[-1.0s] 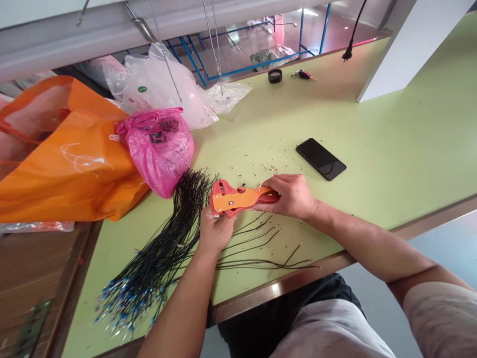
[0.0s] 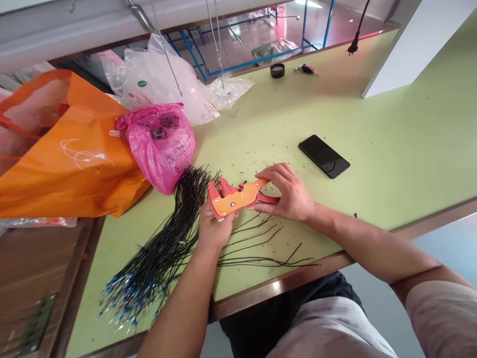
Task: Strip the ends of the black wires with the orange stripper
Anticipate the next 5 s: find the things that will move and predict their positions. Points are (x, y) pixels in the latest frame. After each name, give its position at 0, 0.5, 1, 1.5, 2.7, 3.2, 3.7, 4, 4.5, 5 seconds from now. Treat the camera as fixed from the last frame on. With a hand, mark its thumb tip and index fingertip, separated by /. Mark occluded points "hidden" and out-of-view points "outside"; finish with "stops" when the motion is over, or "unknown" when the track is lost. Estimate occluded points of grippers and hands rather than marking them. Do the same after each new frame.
orange and red wire stripper: (241, 198) (242, 194) (242, 199) (241, 202) (242, 194) (240, 200) (239, 201) (249, 178) (278, 141) (275, 142)
thin black wire: hidden hidden hidden hidden hidden hidden hidden (230, 208) (245, 211) (235, 198)
right hand: (247, 209)/(254, 179) (248, 209)/(263, 189) (247, 209)/(255, 181) (245, 215)/(254, 184) (245, 211)/(254, 185) (245, 213)/(253, 185) (245, 212)/(257, 192) (249, 196)/(268, 192) (272, 157)/(277, 168) (268, 160)/(275, 170)

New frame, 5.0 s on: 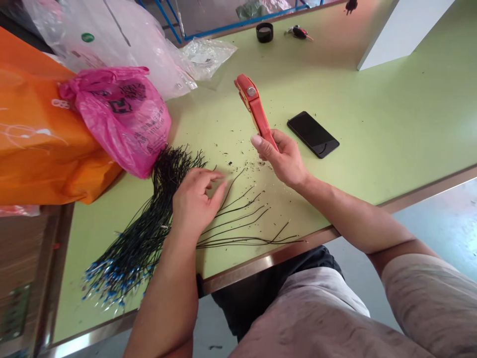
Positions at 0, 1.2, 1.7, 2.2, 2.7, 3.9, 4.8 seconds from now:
orange and red wire stripper: (258, 113) (259, 124) (246, 143) (246, 145) (241, 148) (235, 167) (231, 177)
thin black wire: (231, 204) (234, 201) (225, 191) (220, 189) (211, 185) (200, 188) (201, 193)
left hand: (226, 184)/(226, 180) (239, 200)/(238, 203) (238, 191)/(240, 186) (240, 185)/(236, 183) (236, 177)/(233, 181) (228, 175)/(223, 178) (231, 182)/(226, 181)
right hand: (249, 134)/(260, 148) (250, 141)/(260, 150) (241, 164)/(252, 167) (240, 165)/(247, 169) (240, 171)/(245, 172) (238, 181)/(246, 163) (244, 183)/(243, 164)

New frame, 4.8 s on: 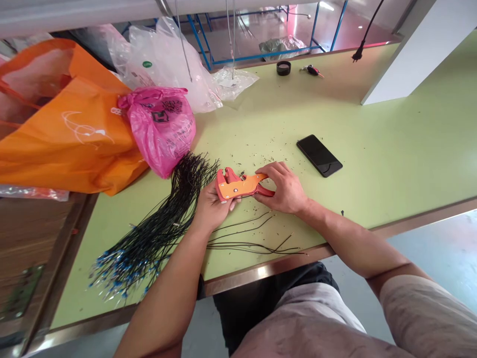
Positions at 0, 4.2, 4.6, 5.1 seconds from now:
orange and red wire stripper: (243, 186) (238, 193) (272, 150) (254, 175)
thin black wire: (218, 197) hidden (224, 191) (232, 191)
right hand: (254, 193)/(255, 175) (249, 196)/(263, 194) (256, 175)/(267, 174) (248, 209)/(252, 197)

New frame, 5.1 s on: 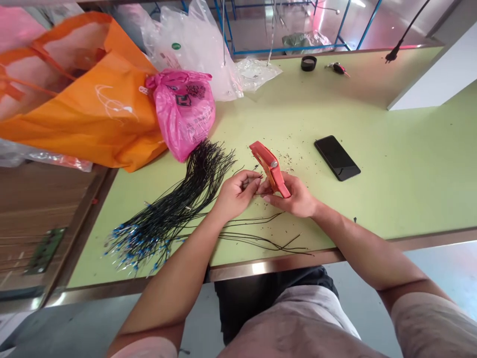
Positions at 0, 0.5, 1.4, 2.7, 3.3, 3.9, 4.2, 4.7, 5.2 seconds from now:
orange and red wire stripper: (272, 170) (271, 171) (278, 164) (292, 151) (292, 153) (286, 162) (295, 149) (295, 144) (267, 163)
thin black wire: (246, 183) (243, 182) (234, 174) hidden hidden hidden hidden hidden hidden
thin black wire: (243, 203) (243, 203) (243, 203) (247, 180) (248, 176) (252, 182) (253, 184) (238, 179) (238, 176)
left hand: (265, 182)/(261, 181) (247, 181)/(248, 173) (241, 170)/(226, 141) (267, 178)/(263, 180) (262, 175)/(258, 169) (261, 181)/(267, 179) (267, 185)/(269, 185) (258, 179)/(256, 177) (254, 173)/(250, 178)
right hand: (263, 203)/(267, 191) (262, 208)/(268, 196) (264, 197)/(268, 188) (277, 176)/(279, 168) (275, 186)/(273, 177) (274, 193)/(269, 182) (279, 177)/(278, 168) (285, 170)/(282, 157) (274, 185)/(273, 168)

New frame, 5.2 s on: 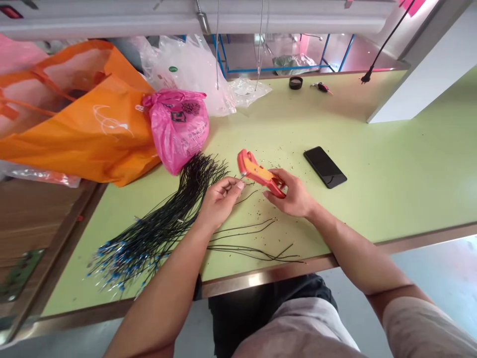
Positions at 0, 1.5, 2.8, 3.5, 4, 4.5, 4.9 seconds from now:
orange and red wire stripper: (259, 173) (246, 190) (258, 183) (244, 193) (244, 192) (242, 200) (244, 192)
thin black wire: (230, 187) (222, 199) (230, 192) (220, 205) (218, 204) (227, 189) (217, 203)
left hand: (246, 184)/(243, 188) (250, 193)/(243, 189) (252, 186)/(255, 178) (245, 194)/(243, 190) (246, 193)/(239, 190) (241, 188)/(241, 187) (244, 194)/(236, 196)
right hand: (266, 194)/(265, 178) (261, 199)/(259, 181) (263, 197)/(264, 180) (260, 198)/(260, 182) (258, 198)/(261, 187) (255, 199)/(260, 185) (259, 198)/(261, 182)

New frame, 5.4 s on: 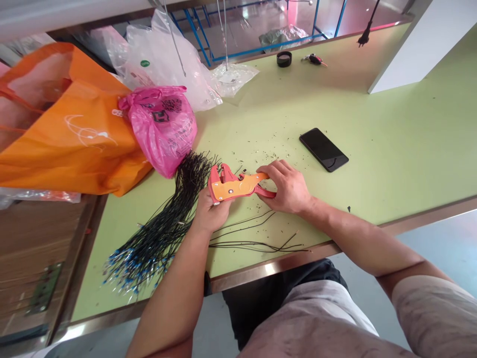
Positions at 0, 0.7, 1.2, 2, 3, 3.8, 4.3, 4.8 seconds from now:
orange and red wire stripper: (238, 187) (239, 184) (239, 186) (257, 158) (237, 187) (265, 152) (267, 154) (266, 159)
thin black wire: (212, 202) (215, 198) (215, 203) (225, 188) (213, 201) (226, 188) (233, 194) (239, 194)
left hand: (239, 190)/(236, 191) (238, 188)/(235, 189) (242, 189)/(238, 188) (237, 180)/(241, 184) (238, 187)/(235, 194) (236, 181)/(240, 183) (245, 187)/(249, 175) (254, 192)/(255, 192)
right hand: (255, 188)/(257, 174) (252, 185)/(262, 180) (255, 188)/(256, 175) (254, 179)/(269, 178) (252, 194)/(255, 179) (253, 179)/(265, 175) (254, 189)/(261, 178) (255, 190)/(261, 180)

